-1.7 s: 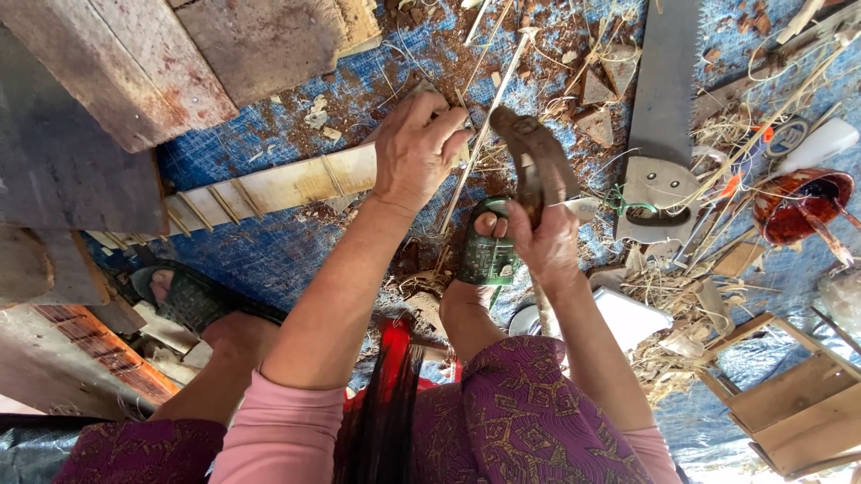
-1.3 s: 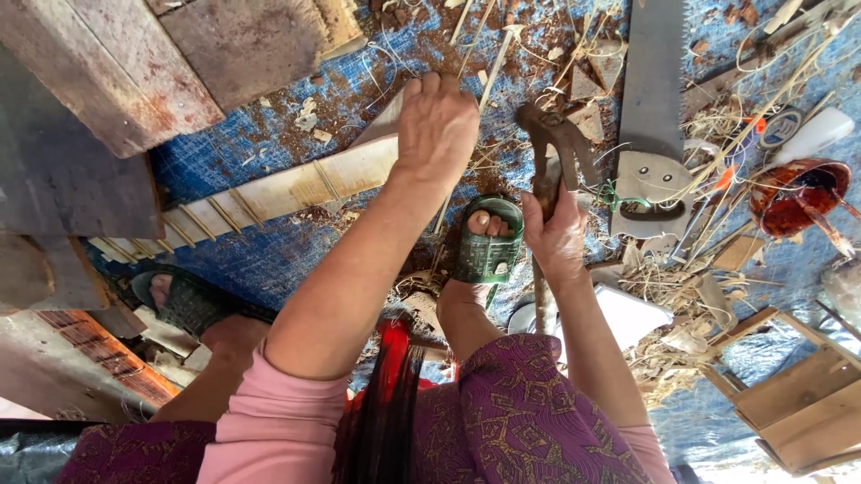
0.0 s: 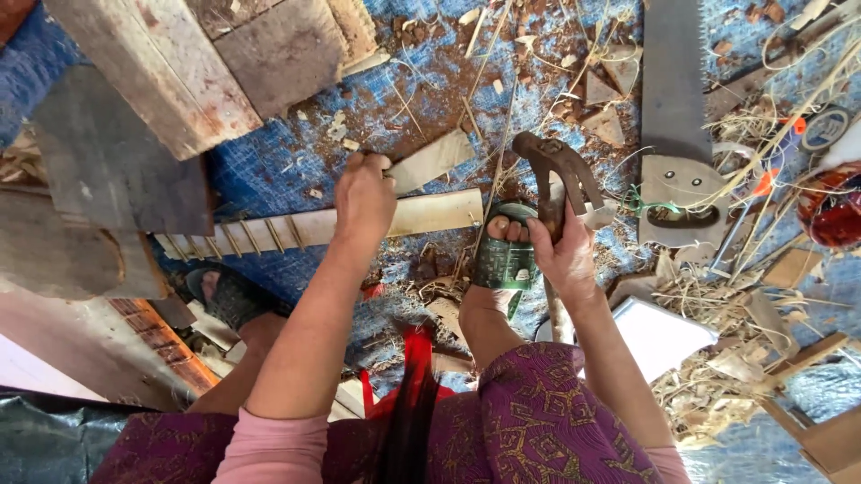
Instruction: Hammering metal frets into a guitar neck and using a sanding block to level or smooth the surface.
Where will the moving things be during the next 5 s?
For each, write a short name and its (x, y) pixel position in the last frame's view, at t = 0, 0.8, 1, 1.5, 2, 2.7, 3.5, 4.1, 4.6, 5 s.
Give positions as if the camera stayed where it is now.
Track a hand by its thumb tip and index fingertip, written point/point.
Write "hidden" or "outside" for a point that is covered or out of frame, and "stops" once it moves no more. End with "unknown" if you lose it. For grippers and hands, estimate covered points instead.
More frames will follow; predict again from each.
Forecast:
claw hammer: (552, 204) (558, 212) (556, 207) (569, 210) (571, 215) (571, 212) (561, 217) stops
pale fretted guitar neck: (318, 226) (325, 208) (328, 206) (334, 205) stops
flat grey rectangular sanding block: (404, 175) (381, 91) stops
small metal nail: hidden hidden hidden hidden hidden hidden (459, 154) (472, 153) (473, 168) (472, 167)
left hand: (390, 181)/(387, 167) (412, 204)/(413, 177) (428, 188)/(432, 187) (454, 176)/(464, 159) (464, 176)/(465, 179) (452, 164)/(458, 145) (466, 162)/(468, 156) stops
right hand: (528, 218)/(562, 182) (532, 224)/(572, 187) (529, 226)/(565, 192) (540, 229)/(576, 195) (538, 236)/(573, 205) (538, 234)/(572, 205) (531, 239)/(557, 216) (539, 234)/(571, 202) (535, 230)/(568, 194) (529, 230)/(560, 196)

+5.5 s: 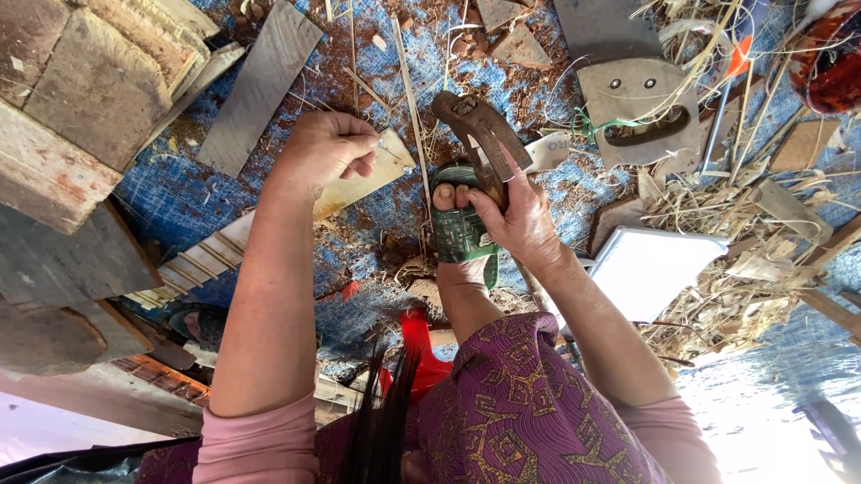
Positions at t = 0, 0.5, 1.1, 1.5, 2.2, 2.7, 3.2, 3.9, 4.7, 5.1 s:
claw hammer: (492, 169) (491, 170) (493, 169) (483, 172) (452, 155) (452, 155) (452, 155) (452, 155) (507, 166) (517, 126)
small metal nail: (387, 147) hidden hidden hidden (366, 166) (368, 182) (369, 157) (377, 152) (385, 146) (387, 147)
left hand: (376, 141)/(376, 139) (364, 136)/(368, 134) (341, 122)/(343, 129) (380, 150)/(384, 148) (365, 166)/(369, 165) (361, 186)/(366, 184) (367, 159)/(360, 151) (373, 146)/(371, 148) (385, 151)/(386, 141) (384, 145)/(382, 146)
right hand: (469, 196)/(496, 148) (472, 195)/(495, 147) (474, 195)/(500, 144) (464, 197)/(487, 150) (418, 195)/(414, 183) (367, 186)/(371, 176) (361, 160)/(366, 152) (402, 138)/(393, 120) (510, 176)/(504, 156) (447, 158)/(465, 173)

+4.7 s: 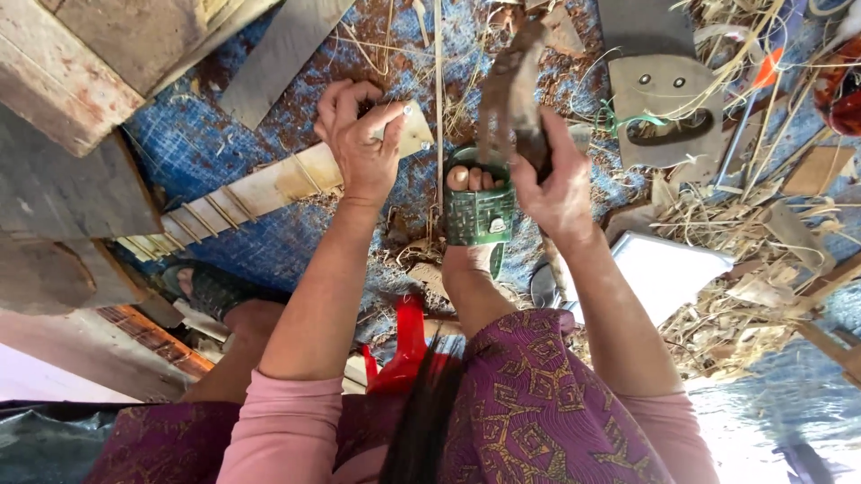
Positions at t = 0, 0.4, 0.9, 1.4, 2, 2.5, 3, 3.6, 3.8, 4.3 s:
claw hammer: (527, 141) (540, 106) (540, 106) (540, 106) (540, 106) (540, 106) (540, 106) (540, 106) (540, 106) (485, 169)
pale fretted guitar neck: (280, 184) (279, 184) (266, 189) (255, 192) (256, 193) stops
left hand: (407, 111)/(408, 104) (406, 108)/(404, 108) (399, 117)/(390, 97) (391, 114)/(392, 112) (395, 115)/(394, 116) (410, 117)/(398, 113) stops
right hand: (530, 150)/(526, 128) (467, 131)/(483, 146) (428, 156)/(412, 105) (416, 112)/(414, 98) (422, 114)/(421, 101) (420, 111)/(422, 110) (408, 115)/(422, 106) (431, 76)/(418, 64) (520, 118)/(535, 72) (457, 183)/(468, 158)

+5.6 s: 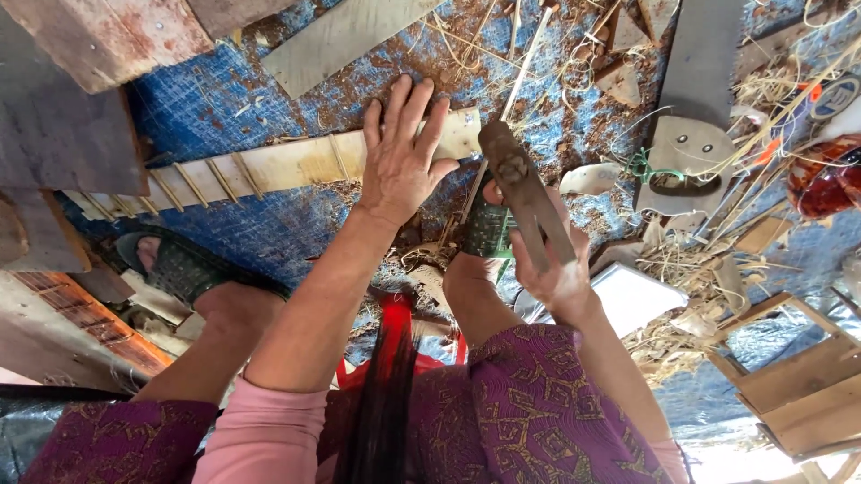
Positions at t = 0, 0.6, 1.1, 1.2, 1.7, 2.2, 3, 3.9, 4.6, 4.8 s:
claw hammer: (535, 222) (520, 179) (549, 204) (545, 199) (517, 185) (543, 181) (565, 175) (531, 212) (590, 189) (579, 200)
left hand: (457, 166)/(445, 101) (457, 160)/(451, 100) (464, 113)/(468, 112) (464, 123)/(466, 99) (449, 164)/(437, 96) (448, 167)/(440, 96) (449, 166)/(437, 94) (450, 163)/(434, 92) (448, 159)/(458, 109) (452, 160)/(431, 104)
right hand: (521, 217)/(513, 196) (504, 191)/(513, 142) (534, 216)/(552, 178) (527, 217)/(534, 193) (512, 199)/(506, 166) (536, 191)/(526, 178) (553, 189)/(547, 169) (514, 208)/(525, 162) (567, 202)/(567, 196) (560, 217)/(562, 216)

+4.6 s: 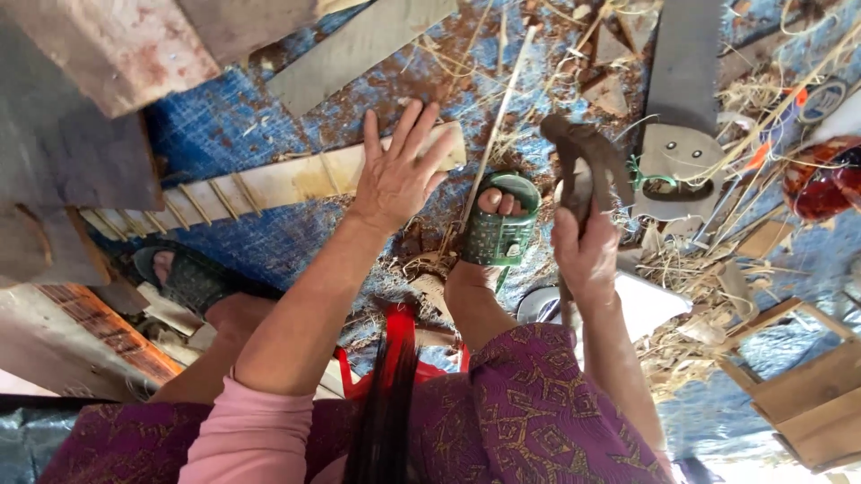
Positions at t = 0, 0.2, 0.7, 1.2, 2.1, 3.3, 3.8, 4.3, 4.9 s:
claw hammer: (581, 195) (572, 205) (582, 219) (553, 182) (560, 192) outside outside outside outside
pale fretted guitar neck: (278, 184) (292, 180) (312, 224) (340, 225) (321, 205) outside outside outside outside
left hand: (445, 170)/(451, 123) (448, 172)/(425, 119) (438, 228)/(425, 140) (477, 164)/(473, 159) (452, 136)/(448, 121) outside outside outside outside
right hand: (558, 207)/(559, 202) (552, 222)/(555, 221) (562, 234)/(560, 219) (554, 195)/(572, 168) (548, 182)/(562, 162) outside outside outside outside

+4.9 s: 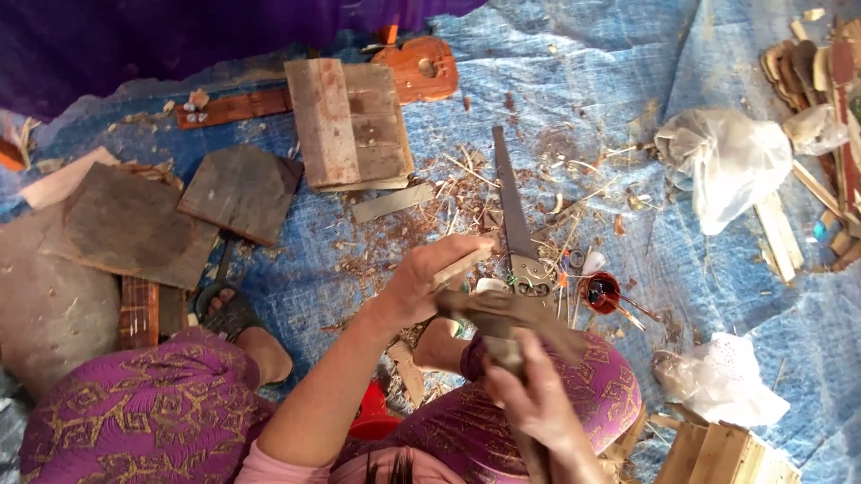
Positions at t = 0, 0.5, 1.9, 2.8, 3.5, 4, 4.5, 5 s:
claw hammer: (509, 356) (564, 360) (486, 263) (481, 244) (460, 245) (450, 241) (456, 240) (506, 265)
pale fretted guitar neck: (457, 266) (450, 262) (345, 242) (334, 259) (336, 252) (337, 253) (343, 251) (361, 236)
left hand: (478, 276)/(490, 252) (468, 265)/(483, 242) (432, 267)/(435, 243) (416, 280)/(421, 252) (423, 275)/(427, 245) (423, 273)/(428, 242) (423, 268)/(427, 241) (439, 245)/(443, 241)
right hand: (495, 372)/(495, 350) (545, 376)/(545, 348) (473, 265)/(477, 258) (469, 243)/(471, 230) (454, 249)/(458, 233) (448, 247)/(455, 236) (451, 245)/(454, 231) (493, 268)/(513, 256)

